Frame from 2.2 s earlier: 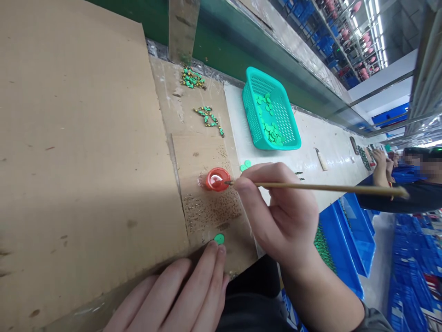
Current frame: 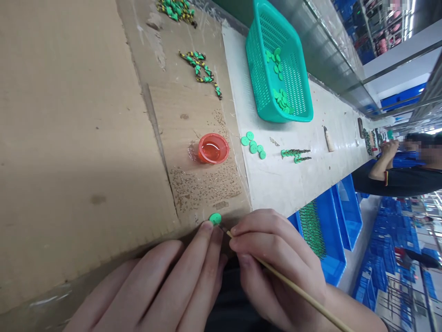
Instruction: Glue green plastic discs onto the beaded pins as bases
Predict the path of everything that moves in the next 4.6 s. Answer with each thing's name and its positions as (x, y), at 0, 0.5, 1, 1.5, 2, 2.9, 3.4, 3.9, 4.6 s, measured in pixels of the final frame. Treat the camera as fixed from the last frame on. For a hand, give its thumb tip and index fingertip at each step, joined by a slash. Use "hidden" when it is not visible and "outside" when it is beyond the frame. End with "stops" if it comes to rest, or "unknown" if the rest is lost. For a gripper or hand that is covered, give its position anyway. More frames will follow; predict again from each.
wooden glue applicator stick: (283, 279) (310, 265) (263, 272) (279, 263) (283, 261) (256, 234) (301, 231) (296, 197) (282, 196)
green and gold beaded pin: hidden hidden hidden hidden hidden (200, 322) (231, 232) (232, 225) (238, 228)
left hand: (197, 284)/(224, 267) (200, 273)/(219, 252) (192, 320)/(201, 283) unknown
right hand: (241, 254)/(228, 253) (268, 236)/(254, 238) (231, 255)/(229, 267) (248, 255)/(249, 256) (253, 252)/(253, 260) (236, 241)/(233, 241) (294, 231)/(292, 226) (292, 216)/(278, 218) (274, 220)/(260, 224)

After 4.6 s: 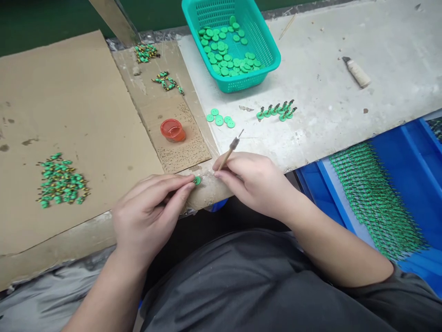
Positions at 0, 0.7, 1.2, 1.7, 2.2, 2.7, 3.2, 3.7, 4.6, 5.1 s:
wooden glue applicator stick: (229, 153) (200, 148) (187, 157) (215, 158) (210, 160) (215, 156) (214, 147) (221, 154) (205, 156) (219, 159)
right hand: (215, 171)/(212, 177) (193, 171)/(195, 182) (189, 176)/(189, 185) (200, 179)/(201, 187) (195, 181)/(194, 185) (195, 178)/(201, 189) (195, 174)/(202, 183) (197, 177)/(201, 188) (194, 176)/(195, 186) (197, 178)/(196, 186)

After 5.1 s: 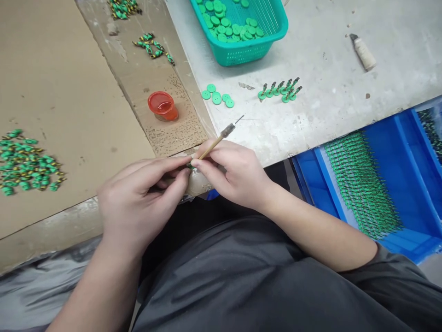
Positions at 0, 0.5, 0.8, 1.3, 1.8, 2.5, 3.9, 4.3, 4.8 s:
wooden glue applicator stick: (218, 139) (214, 140) (213, 145) (201, 157) (258, 134) (253, 139) (334, 161) (339, 157) (320, 162)
green plastic disc: hidden hidden hidden hidden (191, 165) (162, 234) hidden hidden hidden
green and gold beaded pin: (190, 166) (190, 165) (189, 165) (188, 165) (186, 165) (153, 204) (277, 83) hidden hidden
left hand: (185, 169)/(192, 159) (185, 169)/(189, 161) (184, 169)/(189, 161) (184, 169)/(190, 164) (185, 171)/(186, 159) (140, 196)/(147, 194) (282, 80)/(274, 83) (225, 97)/(227, 102) (223, 98)/(220, 102)
right hand: (194, 159)/(192, 170) (194, 160)/(189, 167) (193, 162)/(188, 167) (187, 164)/(186, 173) (224, 150)/(226, 155) (223, 152)/(224, 159) (318, 166)/(309, 172) (335, 166)/(319, 173) (319, 169)/(301, 183)

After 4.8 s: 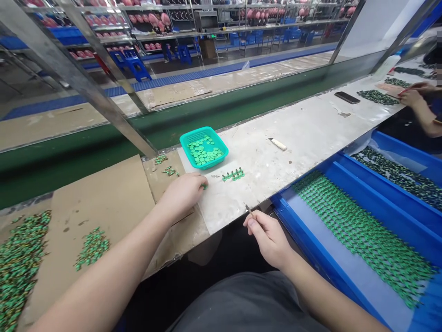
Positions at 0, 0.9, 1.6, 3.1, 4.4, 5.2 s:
wooden glue applicator stick: (251, 214) (212, 211) (170, 187) (172, 241) (176, 215) (168, 184)
green plastic disc: (204, 187) (176, 238) (170, 235) stops
left hand: (203, 188)/(203, 189) (173, 246)/(175, 241) (176, 261)/(181, 253) (183, 276)/(190, 262) (181, 269)/(184, 257) (179, 263)/(183, 257)
right hand: (248, 219)/(245, 230) (209, 208)/(195, 216) (157, 196)/(166, 204) (168, 238)/(168, 245) (169, 232)/(163, 231) (159, 198)/(162, 204)

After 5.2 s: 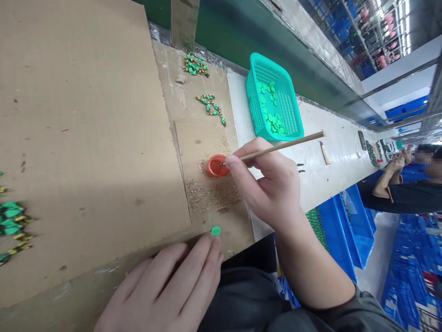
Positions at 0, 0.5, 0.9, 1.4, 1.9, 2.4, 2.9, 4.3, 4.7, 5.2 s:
wooden glue applicator stick: (274, 148) (294, 185) (284, 210) (294, 258) (292, 256) (290, 261) (286, 294) (299, 264) (308, 318) (319, 301)
green and gold beaded pin: hidden hidden hidden hidden hidden hidden hidden hidden outside (274, 327)
left hand: (199, 265)/(213, 261) (202, 267)/(214, 261) (202, 265)/(212, 259) (197, 271)/(217, 261) (194, 275)/(218, 263) (198, 282)/(218, 268) (202, 273)/(222, 263) unknown
right hand: (228, 159)/(232, 174) (236, 186)/(237, 196) (237, 204)/(232, 202) (238, 247)/(234, 248) (235, 249)/(234, 250) (233, 250)/(231, 249) (246, 262)/(231, 266) (282, 252)/(283, 259) (269, 331)/(270, 317) outside/(281, 298)

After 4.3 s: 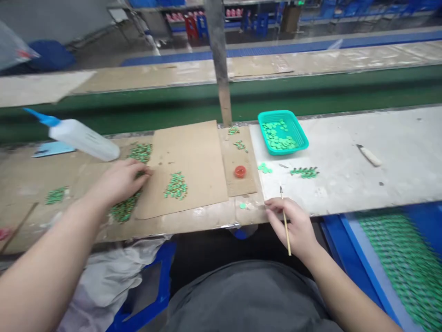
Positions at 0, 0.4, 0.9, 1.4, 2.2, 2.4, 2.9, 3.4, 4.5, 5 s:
wooden glue applicator stick: (285, 221) (282, 245) (284, 231) (280, 229) (288, 189) (290, 189) (283, 192) (276, 188) (253, 187) (239, 183)
green and gold beaded pin: hidden (228, 230) (251, 226) (250, 221) (246, 202) stops
left hand: (157, 160)/(150, 174) (227, 233)/(228, 223) (249, 231)/(246, 207) (247, 223)/(246, 225) (241, 204)/(242, 202) (242, 203)/(243, 202) (244, 205)/(246, 203) (247, 202)/(246, 201) (244, 206)/(246, 203) (244, 205)/(245, 203)
right hand: (273, 212)/(272, 215) (254, 237)/(256, 233) (250, 227)/(263, 226) (252, 220)/(260, 224) (280, 193)/(280, 183) (283, 191)/(277, 189) (275, 195)/(271, 199) (270, 197)/(267, 201) (252, 198)/(248, 205) (248, 199)/(245, 204)

